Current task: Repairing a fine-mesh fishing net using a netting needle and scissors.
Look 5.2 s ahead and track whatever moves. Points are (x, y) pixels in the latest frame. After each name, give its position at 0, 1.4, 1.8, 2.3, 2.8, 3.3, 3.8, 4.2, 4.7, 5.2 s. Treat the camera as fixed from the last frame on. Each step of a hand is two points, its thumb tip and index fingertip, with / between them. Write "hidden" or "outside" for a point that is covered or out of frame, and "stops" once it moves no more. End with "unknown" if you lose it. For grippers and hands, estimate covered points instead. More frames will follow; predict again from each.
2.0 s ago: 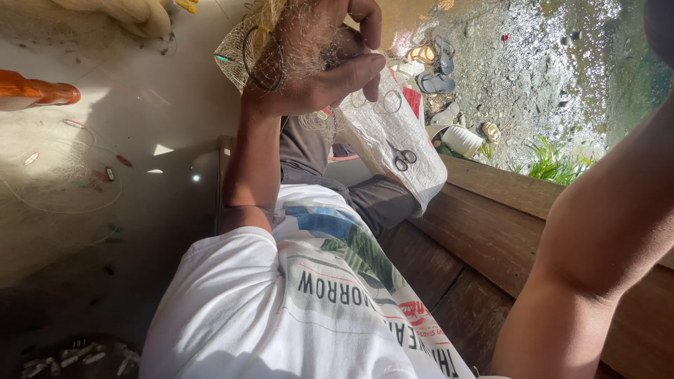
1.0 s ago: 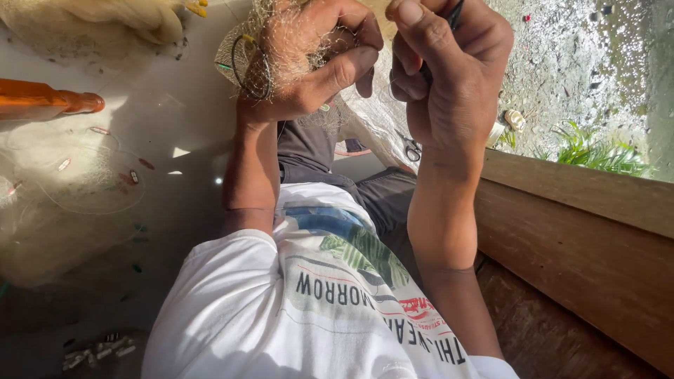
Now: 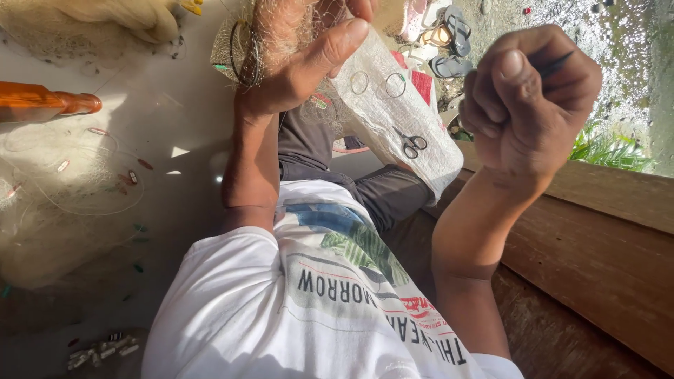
fine-mesh fishing net: (279, 44) (307, 47) (321, 35) (359, 50) (400, 44) (387, 45) (377, 54) (400, 49) (417, 102) (449, 98)
black netting needle: (550, 67) (562, 134) (542, 122) (559, 146) (467, 179) (396, 164) (422, 101) (459, 137) (508, 184) (540, 165)
left hand: (363, 30)/(369, 19) (375, 78)/(375, 66) (370, 45)/(379, 30) (385, 57)/(395, 49) (430, 46)/(413, 80) (415, 35)/(401, 43) (409, 51)/(407, 63) (485, 128)/outside (414, 126)/(439, 29) (390, 14)/(414, 54)
right hand: (514, 67)/(500, 70) (529, 134)/(521, 138) (513, 122)/(505, 123) (531, 141)/(524, 141) (432, 165)/(422, 153) (370, 138)/(370, 126) (393, 82)/(395, 68) (375, 117)/(404, 60) (462, 180)/(472, 174) (494, 168)/(501, 160)

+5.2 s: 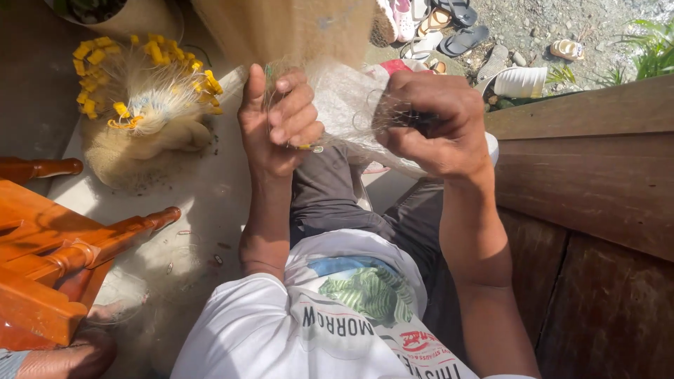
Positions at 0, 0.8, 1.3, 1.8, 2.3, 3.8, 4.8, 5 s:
fine-mesh fishing net: (321, 105) (255, 97) (260, 75) (212, 77) (155, 92) (177, 97) (216, 125) (204, 124)
black netting needle: (423, 121) (359, 111) (319, 112) (292, 123) hidden (339, 117) (349, 160) (357, 127)
left hand: (256, 68)/(283, 87) (174, 66)/(202, 77) (188, 51)/(260, 71) (181, 60)/(175, 77) (142, 76)/(129, 97) (123, 66)/(120, 43) (180, 82)/(220, 94) (180, 76)/(221, 122)
right hand: (385, 143)/(382, 135) (325, 116)/(319, 98) (287, 95)/(290, 89) (252, 111)/(251, 98) (284, 109)/(278, 82) (296, 101)/(293, 82) (295, 146)/(298, 135) (306, 116)/(310, 107)

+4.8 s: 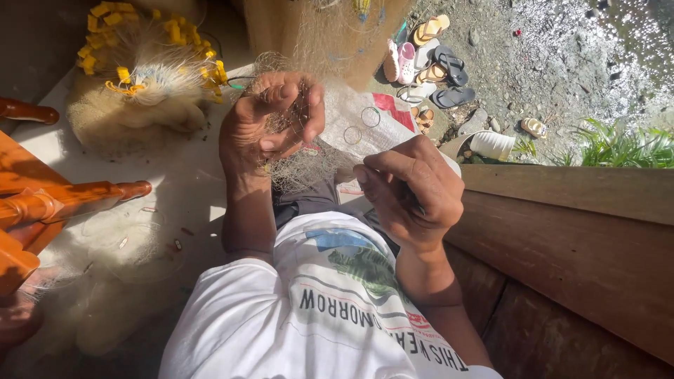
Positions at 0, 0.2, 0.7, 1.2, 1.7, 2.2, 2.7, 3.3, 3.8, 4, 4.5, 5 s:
fine-mesh fishing net: (295, 132) (282, 127) (267, 112) (285, 127) (263, 103) (249, 121) (232, 123) (224, 112) (236, 115) (239, 113) (253, 117) (268, 117)
black netting needle: (406, 195) (417, 169) (392, 157) (397, 161) (389, 180) (369, 160) (360, 150) (352, 150) (351, 149) (356, 152) (406, 181) (356, 180)
left hand: (283, 87)/(305, 106) (279, 81)/(296, 129) (279, 95)/(272, 77) (272, 70)/(302, 135) (281, 126)/(276, 23) (255, 86)/(260, 88) (238, 98)/(234, 91) (248, 90)/(237, 95) (283, 105)/(239, 109) (286, 111)/(243, 114) (302, 118)/(251, 118) (319, 113)/(271, 119)
right hand: (357, 169)/(369, 162) (371, 146)/(382, 140) (355, 137)/(362, 133) (360, 138)/(369, 133) (349, 160)/(357, 155) (332, 139)/(340, 133) (325, 132)/(330, 130) (319, 137)/(323, 131) (314, 137)/(322, 131) (319, 140)/(327, 134) (371, 173)/(374, 170) (318, 155)/(323, 135)

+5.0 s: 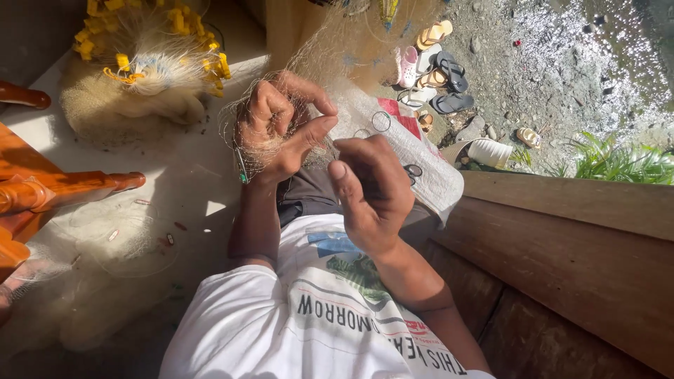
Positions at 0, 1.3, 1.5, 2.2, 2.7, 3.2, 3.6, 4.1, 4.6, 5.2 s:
fine-mesh fishing net: (282, 121) (341, 133) (322, 115) (314, 124) (321, 131) (282, 121) (265, 125) (271, 125) (299, 122) (292, 122)
black netting needle: (371, 189) (412, 188) (432, 192) (400, 149) (409, 148) (386, 142) (368, 145) hidden hidden hidden
left hand: (334, 118)/(286, 123) (337, 132)/(373, 145) (341, 148)/(399, 108) (293, 56)/(349, 83) (340, 122)/(344, 121) (313, 121)/(315, 112) (297, 125)/(297, 115) (313, 126)/(315, 121) (339, 139)/(345, 128) (339, 124)/(338, 117)
right hand: (333, 162)/(339, 142) (379, 160)/(384, 156) (397, 166)/(400, 158) (371, 126)/(375, 118) (380, 125)/(384, 117) (354, 122)/(360, 113) (333, 131)/(337, 116) (371, 132)/(373, 125) (330, 160)/(329, 145) (335, 162)/(337, 140)

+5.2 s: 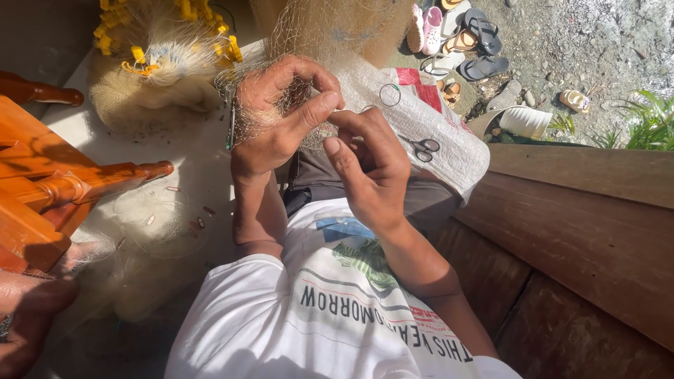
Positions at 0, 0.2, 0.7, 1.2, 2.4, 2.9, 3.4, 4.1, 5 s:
fine-mesh fishing net: (282, 103) (278, 100) (278, 106) (280, 107) (249, 108) (236, 109) (247, 110) (251, 111) (232, 111)
black netting needle: hidden (381, 198) (381, 213) (371, 206) (356, 105) (335, 96) (327, 94) (303, 121) (338, 80)
left hand: (333, 101)/(330, 94) (329, 93)/(322, 84) (340, 105)/(328, 100) (337, 101)/(325, 94) (300, 100)/(295, 92) (292, 98)/(289, 98) (306, 102)/(304, 93) (305, 89)/(303, 83) (275, 98)/(273, 91)
right hand: (333, 144)/(334, 120) (400, 139)/(390, 121) (391, 168)/(372, 164) (384, 194)/(362, 185) (349, 109)/(345, 97) (335, 100)/(330, 90) (363, 96)/(349, 65) (299, 165)/(297, 131) (328, 83)/(311, 76)

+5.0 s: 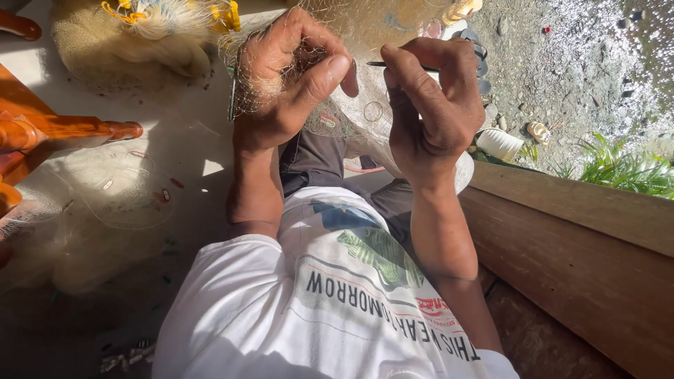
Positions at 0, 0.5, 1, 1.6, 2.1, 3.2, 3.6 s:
black netting needle: (404, 66) (397, 66) (399, 62) (391, 63) (389, 63) (357, 78) (496, 140)
left hand: (339, 68)/(339, 61) (344, 70)/(346, 58) (347, 66)/(346, 54) (347, 68)/(345, 55) (347, 68)/(345, 59) (370, 82)/(361, 64) (350, 97)/(360, 67)
right hand: (388, 67)/(383, 55) (383, 65)/(375, 58) (386, 61)/(384, 51) (382, 64)/(380, 54) (383, 64)/(382, 53) (357, 91)/(359, 66) (500, 146)/(503, 128)

